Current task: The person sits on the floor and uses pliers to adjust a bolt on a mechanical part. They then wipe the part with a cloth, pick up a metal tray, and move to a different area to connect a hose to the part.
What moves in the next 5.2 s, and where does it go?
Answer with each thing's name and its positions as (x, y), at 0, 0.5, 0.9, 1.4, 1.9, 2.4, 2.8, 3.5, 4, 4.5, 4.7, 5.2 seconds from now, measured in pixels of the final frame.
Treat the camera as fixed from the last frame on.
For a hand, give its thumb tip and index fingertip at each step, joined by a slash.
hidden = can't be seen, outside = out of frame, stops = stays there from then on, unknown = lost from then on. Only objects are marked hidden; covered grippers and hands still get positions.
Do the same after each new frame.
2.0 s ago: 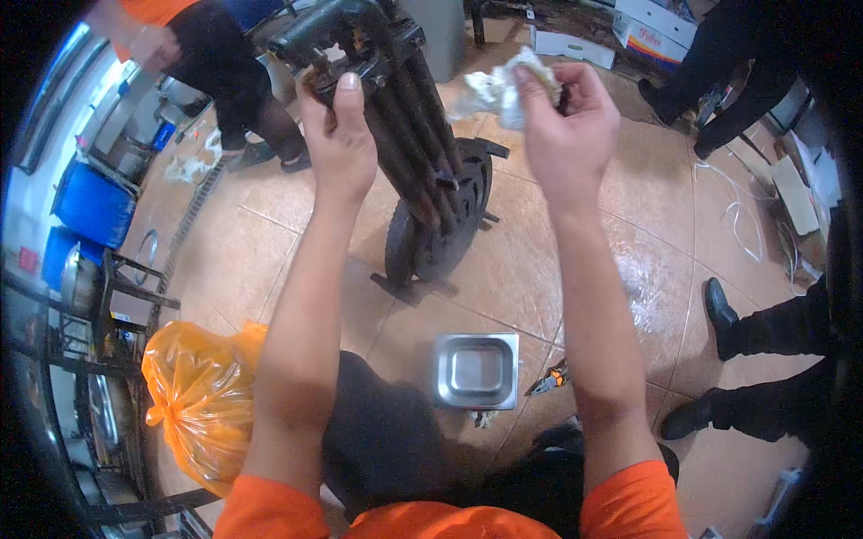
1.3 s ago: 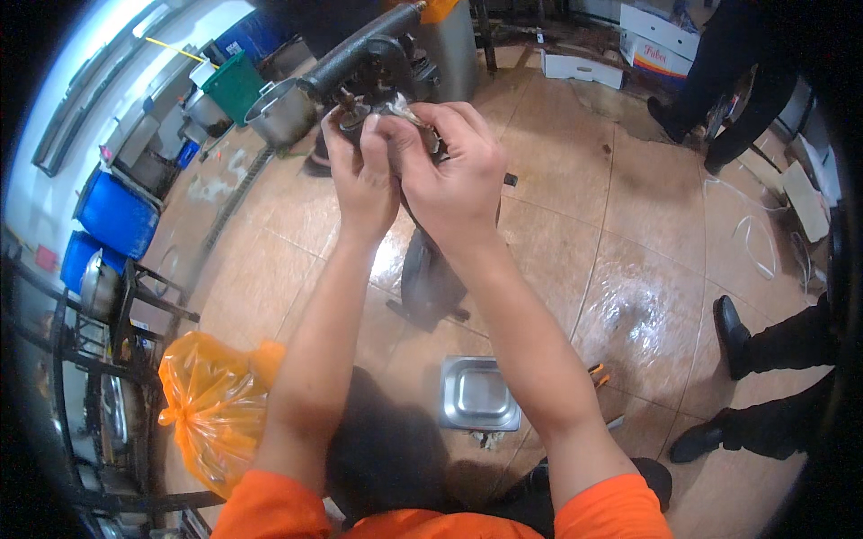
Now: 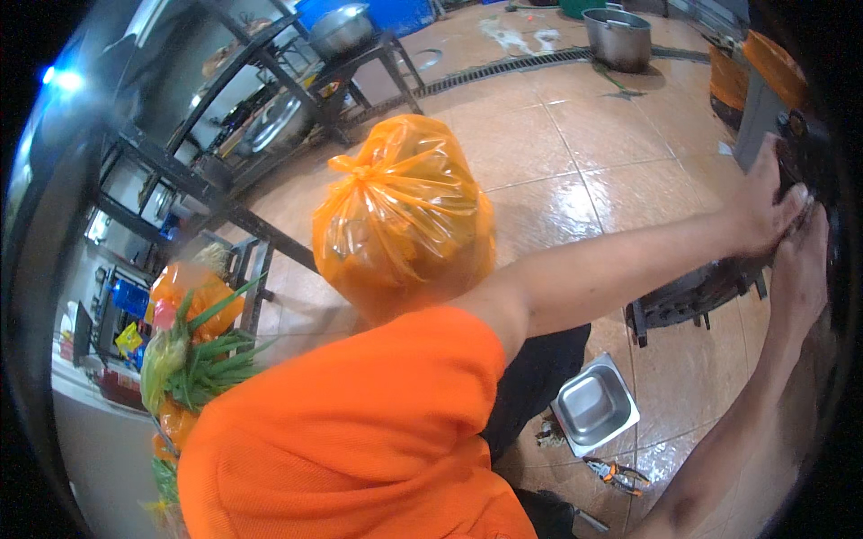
black cast-iron gas burner: (755, 263) (739, 276) (739, 273) (758, 277) (768, 248) (766, 238) (766, 249) (767, 232) (741, 228) (722, 226) (755, 231) (777, 233)
crumpled white wiping cloth: (786, 204) (793, 202) (798, 201) (769, 228) (817, 239) (794, 194) (799, 201) (781, 305) (667, 471) (679, 445) stops
orange and black pliers: (614, 473) (614, 473) (614, 473) (614, 473) (614, 473) (614, 473) (614, 473) (614, 473) (614, 473) (625, 470) (627, 471) (743, 429)
left hand: (795, 198)/(777, 137) (796, 196)/(764, 139) (795, 187)/(798, 168) (793, 183)/(792, 159) (791, 180)/(792, 159) (783, 171)/(786, 152) (797, 185)/(801, 172) (789, 167)/(789, 152) unknown

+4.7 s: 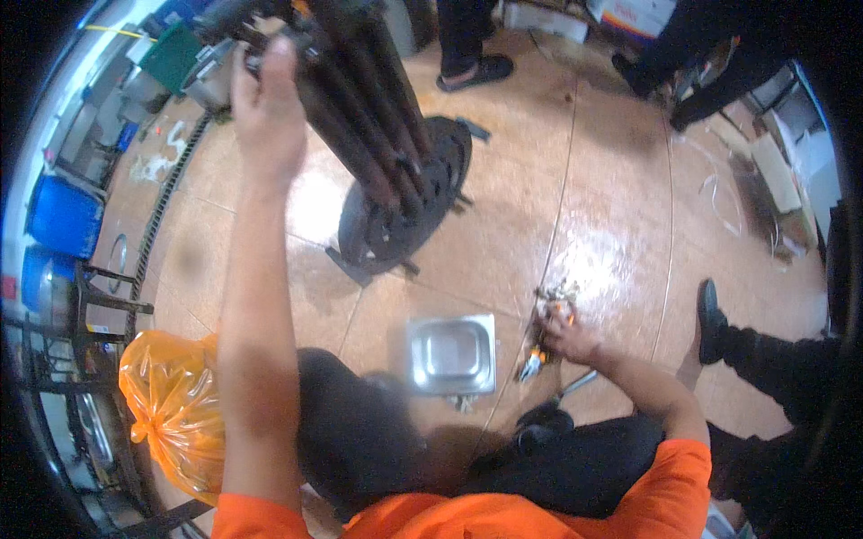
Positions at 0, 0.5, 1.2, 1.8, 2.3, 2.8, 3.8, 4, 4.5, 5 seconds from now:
black cast-iron gas burner: (367, 121) (367, 103) (366, 134) (368, 128) (372, 126) stops
orange and black pliers: (543, 348) (549, 304) (471, 60) (466, 46) (413, 85) (344, 136) (371, 111) (263, 139) (497, 32) (462, 47)
left hand: (275, 44)/(280, 30) (310, 33)/(313, 19) (349, 28)/(341, 20) (346, 25)/(341, 18) (349, 25)/(344, 20) (350, 25)/(348, 20) (354, 26)/(349, 17) (354, 27)/(352, 19) (352, 29)/(344, 20) (356, 27)/(342, 20)
right hand: (553, 344)/(543, 334) (574, 342)/(564, 328) (600, 125)/(582, 87) (582, 106)/(560, 69) (603, 185)/(562, 143) (635, 222)/(550, 171) (617, 203)/(556, 159) (651, 166)/(525, 147) (655, 134)/(601, 66) (621, 106)/(564, 52)

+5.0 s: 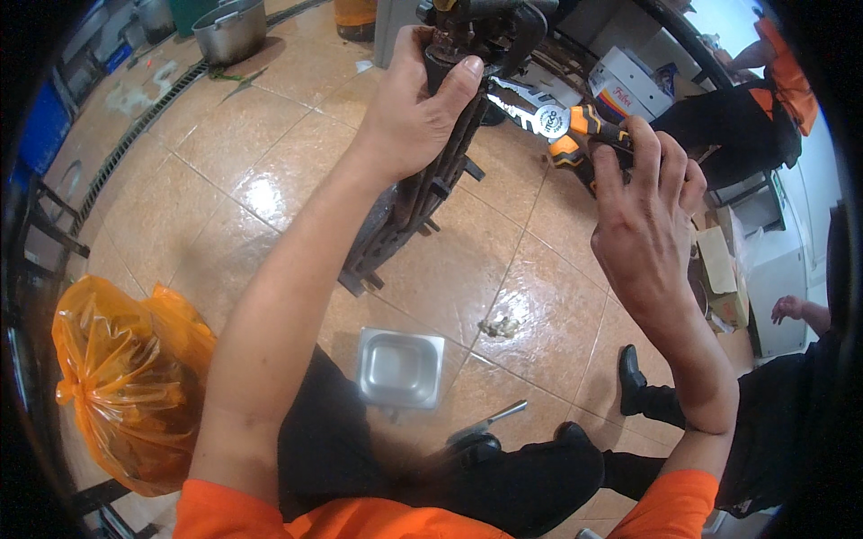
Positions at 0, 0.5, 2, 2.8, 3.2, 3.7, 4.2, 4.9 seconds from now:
orange and black pliers: (574, 135) (550, 152) (580, 146) (544, 160) (581, 142) (564, 129) (544, 153) (557, 141)
left hand: (484, 65)/(455, 43) (475, 59)/(448, 39) (480, 61)/(453, 43) (470, 58)/(450, 43) (472, 59)/(444, 39) (472, 58)/(445, 42) (453, 52)/(440, 34) (464, 58)/(441, 41)
right hand: (625, 197)/(605, 150) (642, 232)/(568, 199) (623, 219)/(601, 164) (634, 246)/(557, 205) (617, 209)/(604, 161) (610, 192)/(593, 143) (624, 233)/(560, 195) (593, 222)/(568, 173)

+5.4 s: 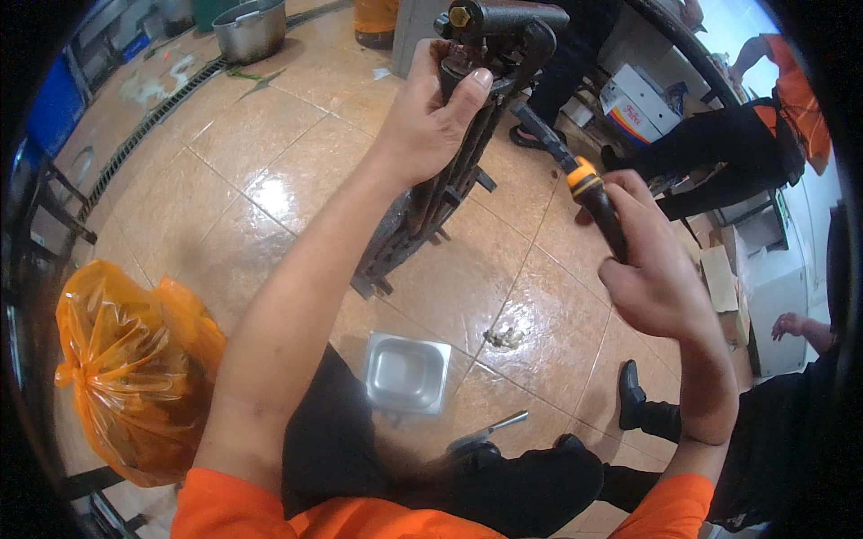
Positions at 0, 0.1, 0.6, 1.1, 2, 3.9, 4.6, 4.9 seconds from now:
black cast-iron gas burner: (462, 159) (473, 162) (480, 164) (480, 165) (464, 160) (472, 161) (475, 167) (470, 163)
orange and black pliers: (583, 179) (597, 167) (596, 165) (585, 167) (575, 149) (590, 161) (569, 190) (581, 183)
left hand: (491, 75)/(478, 55) (499, 79)/(484, 57) (509, 83)/(492, 61) (505, 81)/(490, 58) (487, 72)/(473, 53) (499, 77)/(485, 56) stops
right hand: (629, 271)/(602, 218) (629, 243)/(614, 193) (629, 227)/(618, 184) (603, 238)/(588, 201) (608, 214)/(591, 168) (614, 228)/(606, 180) (622, 270)/(574, 227) (616, 265)/(586, 216)

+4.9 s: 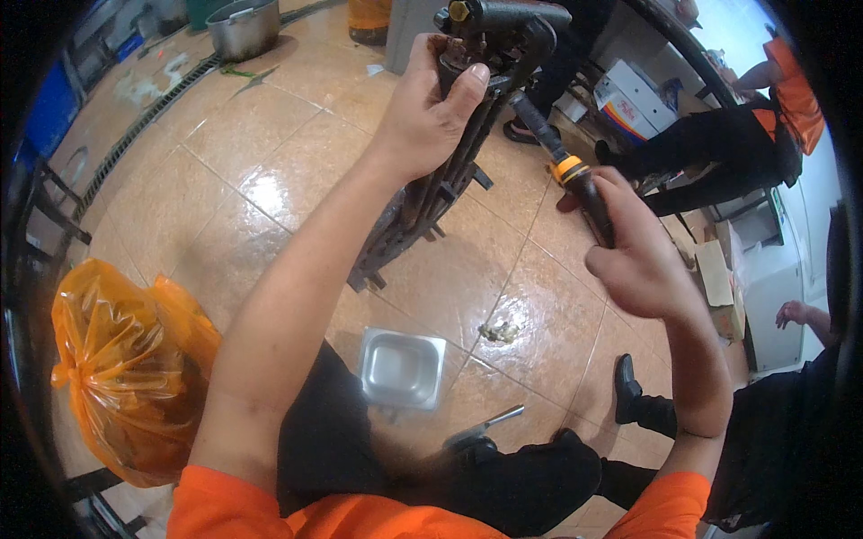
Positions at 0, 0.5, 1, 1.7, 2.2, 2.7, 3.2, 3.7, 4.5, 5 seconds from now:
orange and black pliers: (570, 172) (575, 153) (559, 171) (580, 147) (555, 164) (562, 152) (566, 147) (561, 171) (574, 152) (557, 160)
right hand: (607, 254)/(576, 206) (599, 201)/(597, 168) (618, 259)/(568, 212) (606, 193)/(601, 161) (585, 234)/(567, 197) (596, 211)/(586, 167) (594, 196)/(586, 159) (610, 261)/(589, 207) (598, 210)/(594, 164) (575, 217)/(574, 185)

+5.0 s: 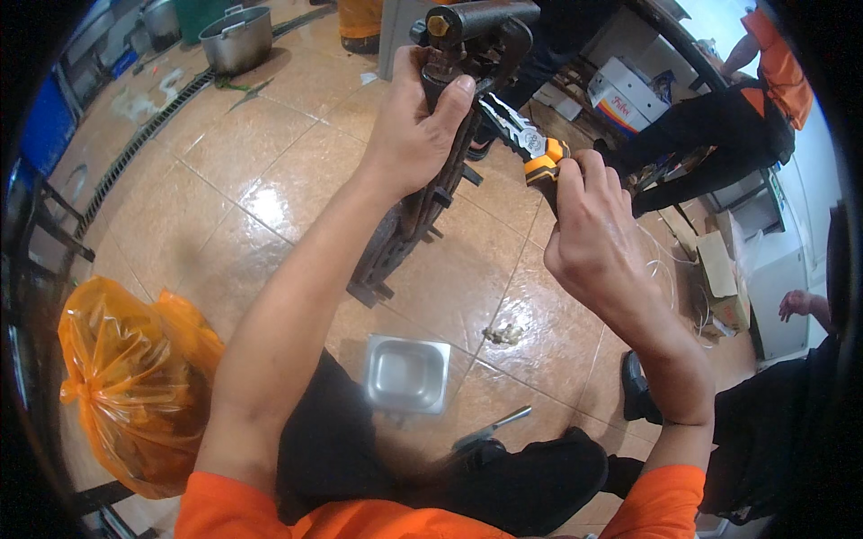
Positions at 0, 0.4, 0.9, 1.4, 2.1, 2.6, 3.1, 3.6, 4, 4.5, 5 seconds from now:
black cast-iron gas burner: (448, 162) (454, 163) (469, 164) (467, 167) (446, 156) (450, 161) (447, 160) (452, 160) stops
orange and black pliers: (546, 162) (540, 186) (612, 166) (590, 150) (593, 146) (580, 128) (575, 153) (588, 135) (586, 140) (585, 153) (592, 141)
left hand: (471, 79)/(449, 59) (473, 84)/(452, 60) (498, 90)/(471, 64) (504, 96)/(473, 69) (479, 79)/(449, 56) (478, 80)/(458, 56) (474, 81)/(447, 57) (482, 84)/(456, 60) stops
right hand: (567, 217)/(565, 186) (563, 260)/(546, 236) (620, 220)/(621, 178) (607, 193)/(601, 160) (612, 204)/(603, 166) (600, 160)/(600, 141) (616, 214)/(586, 185) (618, 178)/(609, 142) (607, 174)/(607, 152) (613, 213)/(581, 179) (611, 178)/(611, 148)

